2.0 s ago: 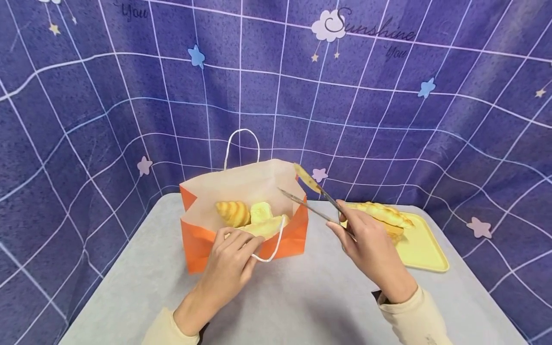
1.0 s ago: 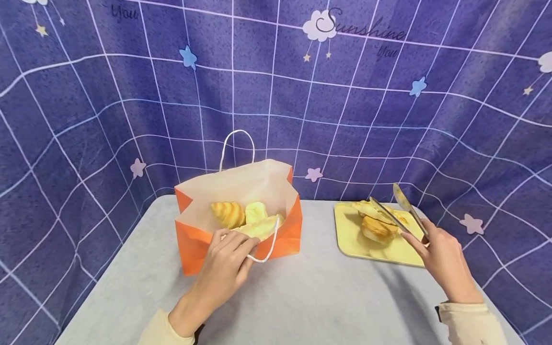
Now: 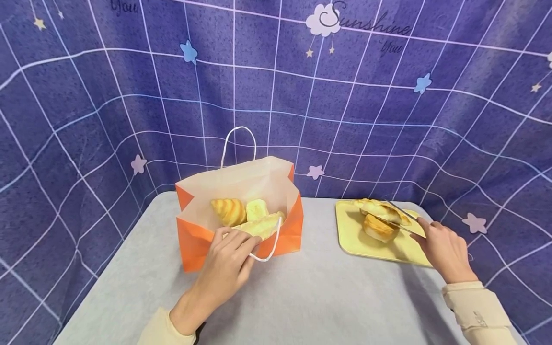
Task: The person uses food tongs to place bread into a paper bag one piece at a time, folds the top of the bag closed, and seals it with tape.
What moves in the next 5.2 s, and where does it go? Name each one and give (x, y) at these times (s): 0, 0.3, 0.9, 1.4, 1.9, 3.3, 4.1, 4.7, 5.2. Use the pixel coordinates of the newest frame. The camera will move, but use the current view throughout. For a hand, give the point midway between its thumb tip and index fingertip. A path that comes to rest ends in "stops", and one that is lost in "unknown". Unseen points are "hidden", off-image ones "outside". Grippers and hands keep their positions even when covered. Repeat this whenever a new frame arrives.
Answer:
metal food tongs: (405, 223) (408, 220) (407, 223) (410, 216) (393, 202) (288, 193) (320, 192) (373, 202) (387, 228)
long pale bread loaf: (383, 210) (383, 210) (382, 209) (377, 192) (349, 171) (238, 173) (252, 204) stops
right hand: (409, 229) (413, 231) (414, 235) (418, 232) (399, 215) (299, 204) (326, 206) (377, 218) (387, 239)

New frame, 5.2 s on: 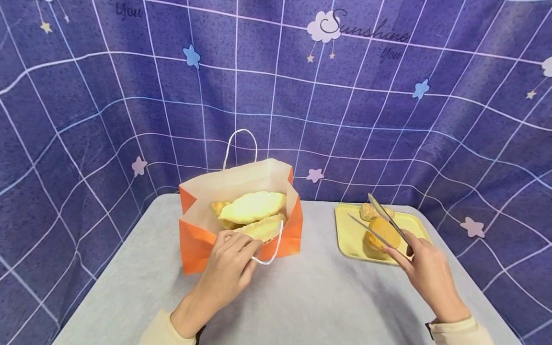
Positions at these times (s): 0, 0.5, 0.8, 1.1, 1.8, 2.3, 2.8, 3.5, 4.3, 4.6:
metal food tongs: (386, 231) (397, 251) (406, 255) (402, 257) (401, 255) (407, 246) (400, 235) (355, 219) (301, 203) (286, 204)
round golden bun: (383, 235) (383, 235) (383, 235) (383, 234) (383, 234) (383, 222) (372, 209) (315, 187) (264, 183) (259, 192)
right hand: (386, 242) (397, 263) (408, 269) (405, 270) (408, 268) (413, 265) (405, 259) (362, 238) (312, 217) (295, 216)

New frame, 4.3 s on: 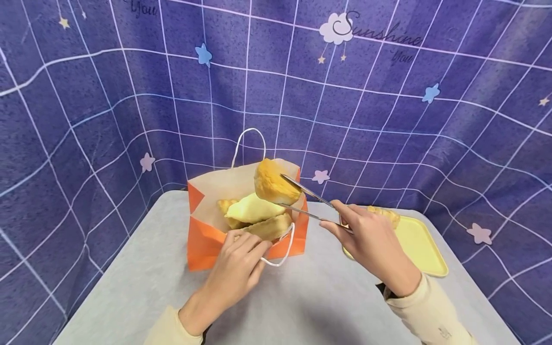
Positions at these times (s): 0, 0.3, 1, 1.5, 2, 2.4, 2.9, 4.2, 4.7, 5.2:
metal food tongs: (310, 203) (295, 204) (301, 203) (373, 191) (407, 223) (407, 227) (401, 225) (396, 221) (394, 207) (361, 184)
round golden bun: (276, 183) (269, 192) (264, 214) stops
small ridged bread roll: (385, 216) (385, 216) (385, 216) (385, 216) (385, 216) (385, 216) (383, 216) (382, 214) (378, 191) (341, 165)
right hand: (321, 218) (304, 216) (309, 217) (373, 208) (406, 233) (407, 237) (402, 232) (399, 234) (398, 223) (369, 207)

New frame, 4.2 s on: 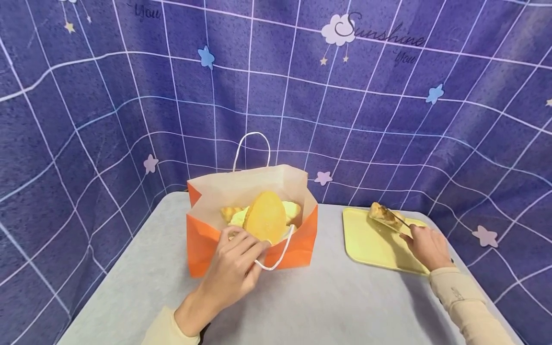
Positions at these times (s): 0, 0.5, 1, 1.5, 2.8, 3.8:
metal food tongs: (399, 223) (397, 208) (364, 186) (310, 185) (332, 181) (383, 284)
small ridged bread roll: (385, 216) (381, 193) (343, 167) (282, 168) (223, 210) (223, 210)
right hand: (402, 236) (401, 225) (371, 208) (321, 200) (336, 198) (390, 303)

